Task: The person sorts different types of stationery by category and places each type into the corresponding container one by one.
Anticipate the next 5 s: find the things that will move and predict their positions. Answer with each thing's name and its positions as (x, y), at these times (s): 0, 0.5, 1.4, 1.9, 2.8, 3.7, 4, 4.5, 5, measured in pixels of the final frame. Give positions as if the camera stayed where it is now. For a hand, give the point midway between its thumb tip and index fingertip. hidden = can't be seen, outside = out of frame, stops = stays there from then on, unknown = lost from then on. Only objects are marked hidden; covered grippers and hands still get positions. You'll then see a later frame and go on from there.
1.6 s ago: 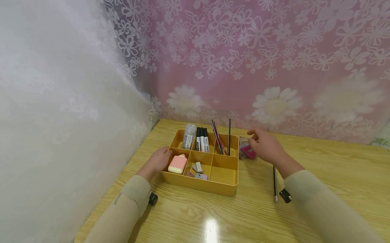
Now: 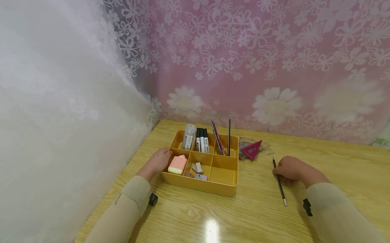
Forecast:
black pencil: (280, 182) (280, 179) (254, 133) (245, 134) (240, 141) stops
pink set square: (252, 150) (252, 150) (252, 150) (252, 150) (250, 150) (255, 150) (258, 152) (261, 145) (227, 153)
right hand: (280, 175) (279, 170) (257, 129) (249, 128) (254, 150) (258, 153) (263, 153) (267, 144) (235, 163)

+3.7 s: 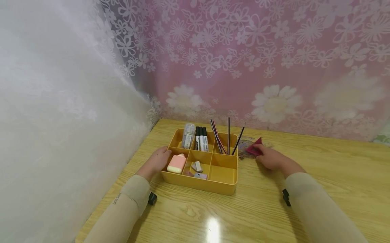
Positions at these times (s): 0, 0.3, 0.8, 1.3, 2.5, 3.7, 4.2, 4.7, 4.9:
pink set square: (254, 148) (257, 150) (260, 143) (225, 152) (217, 171) stops
clear protractor: hidden hidden hidden hidden hidden (254, 154) (253, 154) (248, 146) (238, 150)
right hand: (258, 151) (263, 151) (266, 143) (234, 162) (244, 154) (255, 158) (255, 156) (250, 144) (240, 146)

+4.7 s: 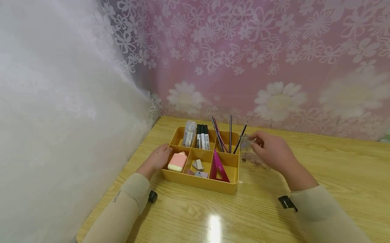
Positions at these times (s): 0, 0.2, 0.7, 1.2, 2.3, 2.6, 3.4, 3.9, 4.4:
clear protractor: (250, 145) (240, 148) (227, 159) (228, 175) stops
small clear set square: hidden hidden hidden hidden (258, 160) (258, 160) (258, 159) (257, 168) (257, 165)
right hand: (252, 143) (242, 145) (234, 151) (240, 150) (263, 159) (263, 160) (265, 159) (262, 171) (261, 166)

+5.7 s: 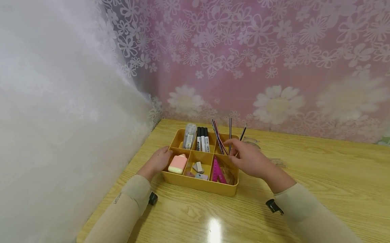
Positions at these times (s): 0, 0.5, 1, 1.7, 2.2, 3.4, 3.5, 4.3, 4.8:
long clear set square: (251, 160) (251, 160) (251, 160) (258, 161) (259, 162) (221, 156) (221, 159) (219, 162) (219, 162)
right hand: (230, 150) (243, 152) (260, 155) (271, 163) (270, 163) (231, 157) (233, 156) (258, 152) (256, 160)

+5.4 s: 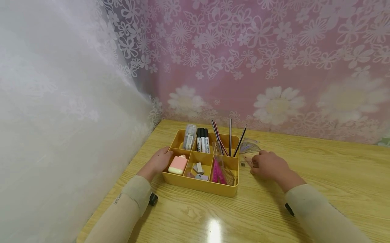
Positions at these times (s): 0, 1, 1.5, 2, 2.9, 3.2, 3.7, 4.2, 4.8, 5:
pale pink transparent set square: (250, 161) (254, 156) (244, 155) (231, 172) (230, 177) stops
clear straight ruler: (246, 165) (246, 165) (246, 165) (246, 165) (246, 165) (266, 167) (262, 168) (259, 160) (250, 157) (240, 158)
right hand: (255, 169) (261, 154) (249, 151) (240, 156) (278, 157) (281, 167) (281, 175) (277, 160) (265, 143) (254, 147)

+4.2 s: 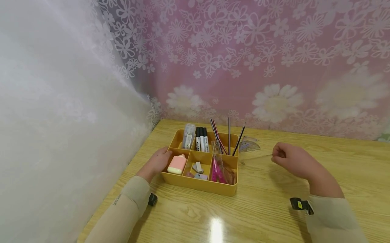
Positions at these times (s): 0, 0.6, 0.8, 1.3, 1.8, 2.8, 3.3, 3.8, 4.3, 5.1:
clear straight ruler: (257, 159) (248, 156) (238, 157) (231, 161) (229, 163) (229, 163) (229, 163) (229, 163) (229, 163) hidden
clear gray protractor: (249, 144) (249, 144) (249, 144) (249, 144) (249, 144) (245, 145) (246, 153) (247, 155) (250, 154) (223, 157)
right hand: (276, 158) (263, 141) (252, 146) (245, 147) (253, 145) (247, 147) (253, 153) (257, 160) (259, 150) (228, 159)

